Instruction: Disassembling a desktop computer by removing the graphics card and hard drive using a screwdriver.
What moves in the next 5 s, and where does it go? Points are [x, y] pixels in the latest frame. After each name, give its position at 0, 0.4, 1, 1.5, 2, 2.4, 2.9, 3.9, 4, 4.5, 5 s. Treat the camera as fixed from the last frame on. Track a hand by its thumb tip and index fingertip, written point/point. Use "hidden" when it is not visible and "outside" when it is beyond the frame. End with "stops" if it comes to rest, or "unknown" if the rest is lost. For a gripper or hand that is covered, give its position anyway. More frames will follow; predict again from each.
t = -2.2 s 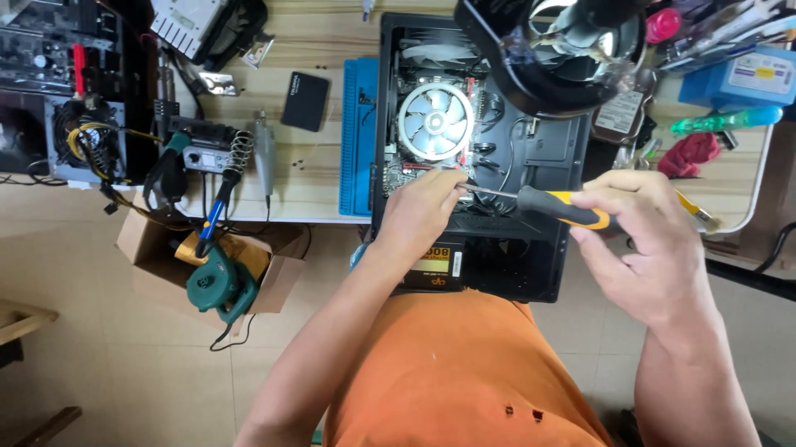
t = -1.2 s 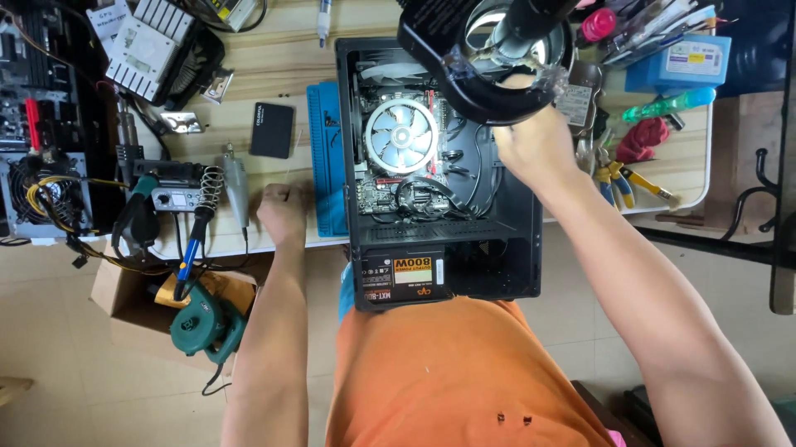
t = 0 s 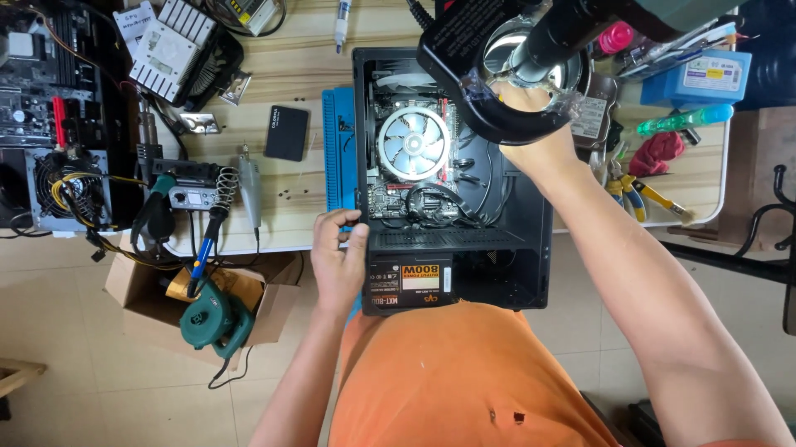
black and yellow screwdriver: hidden hidden [465, 95] [467, 100] [470, 103] [470, 106] [472, 102] [475, 106] [472, 106] [475, 107] [478, 110]
left hand: [359, 224]/[356, 214] [377, 235]/[366, 216] stops
right hand: [502, 104]/[504, 103] [487, 91]/[488, 93] [487, 101]/[488, 107] [501, 113]/[502, 121] [503, 119]/[504, 128] [479, 113]/[478, 114] [470, 109]/[487, 111] [484, 104]/[497, 103] [486, 110]/[495, 92] [487, 105]/[498, 116] [484, 117]/[496, 101]

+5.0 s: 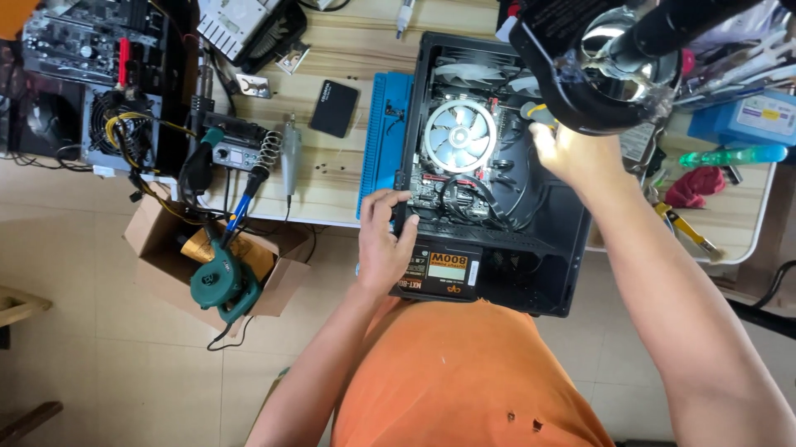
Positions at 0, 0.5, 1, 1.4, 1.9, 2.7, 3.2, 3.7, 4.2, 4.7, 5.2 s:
black and yellow screwdriver: [532, 112] [534, 112] [577, 196] [511, 236] [526, 151] [455, 92] [449, 77] [461, 115] [453, 107] [448, 104] [444, 94]
left hand: [411, 216]/[407, 195] [411, 216]/[406, 195] [419, 222]/[417, 200] [408, 224]/[424, 217] [349, 178]/[348, 178] [335, 202]/[340, 204] [357, 222]/[357, 216] [410, 243]/[390, 219] stops
right hand: [537, 119]/[551, 106] [542, 122]/[548, 116] [599, 222]/[600, 190] [544, 260]/[541, 236] [546, 175]/[552, 154] [462, 104]/[456, 77] [453, 93]/[451, 58] [462, 133]/[469, 110] [449, 124]/[455, 101] [447, 118]/[452, 93] [445, 109]/[449, 78]

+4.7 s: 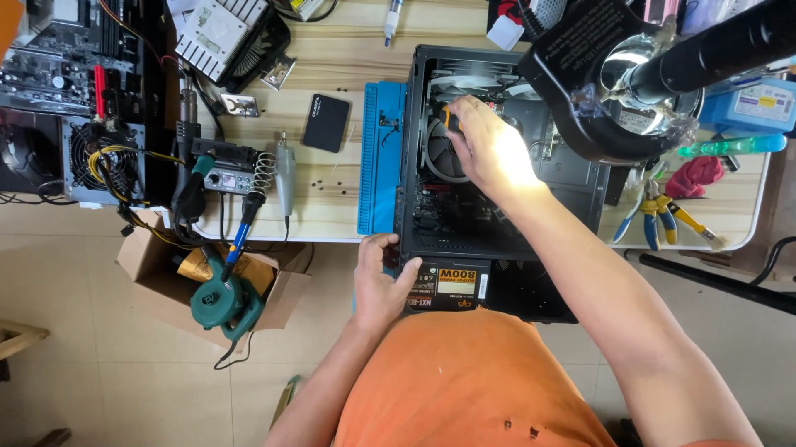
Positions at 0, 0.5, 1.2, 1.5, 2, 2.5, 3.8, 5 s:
black and yellow screwdriver: [448, 119] [442, 109] [443, 94] [446, 104] [437, 94] [438, 103] [445, 97] [448, 106]
right hand: [447, 133]/[450, 107] [444, 123]/[447, 92] [436, 109]/[453, 72] [441, 119]/[460, 87] [432, 101]/[438, 79] [440, 102]/[444, 68] [440, 111]/[460, 77] [446, 121]/[451, 71]

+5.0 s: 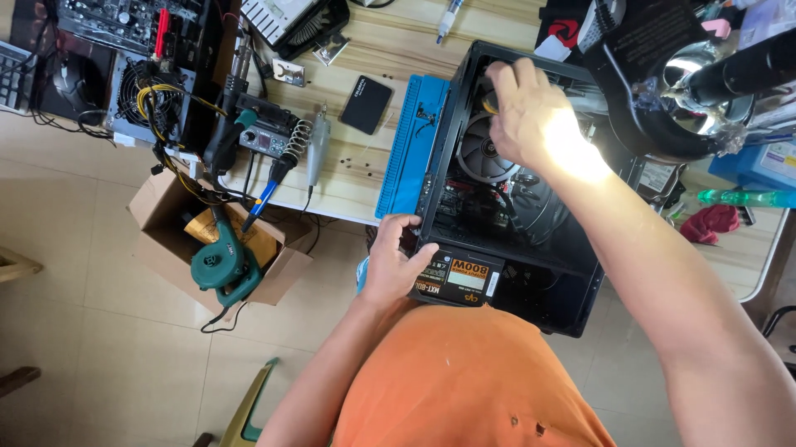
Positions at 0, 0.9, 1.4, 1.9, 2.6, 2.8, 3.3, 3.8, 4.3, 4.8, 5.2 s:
black and yellow screwdriver: [490, 102] [492, 106] [500, 109] [545, 131] [489, 230] [461, 238] [370, 197] [376, 201] [373, 192] [392, 195] [500, 263]
left hand: [431, 245]/[417, 222] [431, 246]/[416, 221] [432, 246]/[417, 221] [432, 248]/[414, 223] [407, 204]/[412, 198] [402, 201]/[416, 195] [367, 165]/[375, 168] [385, 163]/[380, 169] [375, 154]/[373, 154] [361, 146]/[367, 150] [429, 226]/[427, 221]
right hand: [485, 118]/[498, 71] [489, 113]/[507, 80] [508, 121]/[505, 95] [555, 145]/[565, 119] [522, 249]/[529, 219] [487, 265]/[496, 231] [478, 183]/[513, 132] [462, 181]/[501, 112] [463, 179]/[500, 111] [507, 217]/[500, 211] [518, 302]/[531, 268]

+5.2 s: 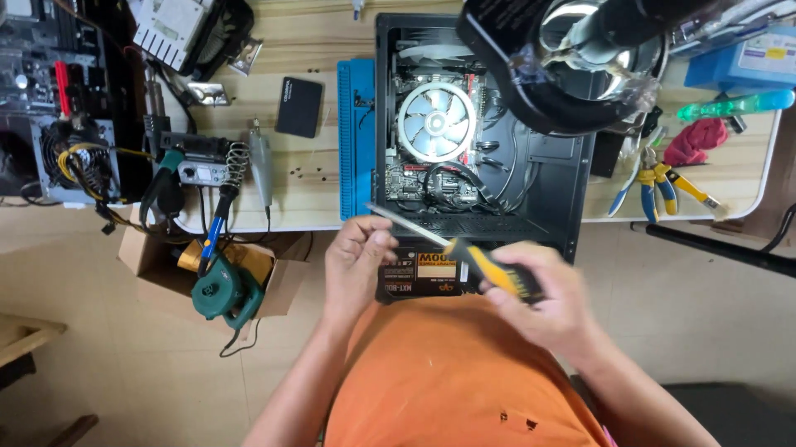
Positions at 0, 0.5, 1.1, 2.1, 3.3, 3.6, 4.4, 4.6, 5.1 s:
black and yellow screwdriver: [463, 252] [445, 206] [417, 185] [418, 185] [409, 181] [397, 181] [398, 164] stops
left hand: [380, 230]/[379, 224] [402, 231]/[365, 197] stops
right hand: [484, 293]/[491, 254] [449, 218]/[450, 196] [423, 198]/[420, 177] [423, 198]/[420, 179] [409, 193]/[419, 166] [395, 190]/[396, 172] [397, 175]/[411, 146] [402, 174]/[397, 138] [399, 178]/[392, 136]

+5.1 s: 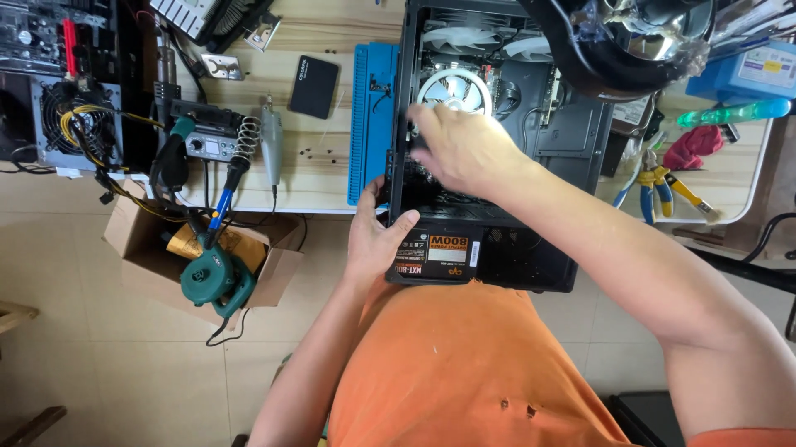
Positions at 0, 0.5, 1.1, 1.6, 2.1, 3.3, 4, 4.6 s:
black and yellow screwdriver: [419, 143] [432, 146] [435, 148] [436, 158] [435, 157] [490, 183] [545, 231] [591, 198]
left hand: [415, 213]/[378, 177] [416, 210]/[379, 176] [418, 211]/[381, 176] [417, 211]/[380, 176] [416, 210]/[379, 176] [407, 209]/[373, 172] [399, 209]/[399, 198] [333, 162]/[333, 158]
right hand: [419, 157]/[415, 114] [431, 163]/[435, 125] [428, 164]/[434, 113] [435, 170]/[440, 114] [438, 172]/[434, 138] [506, 205]/[496, 174] [598, 257]/[604, 223] [588, 211]/[599, 198]

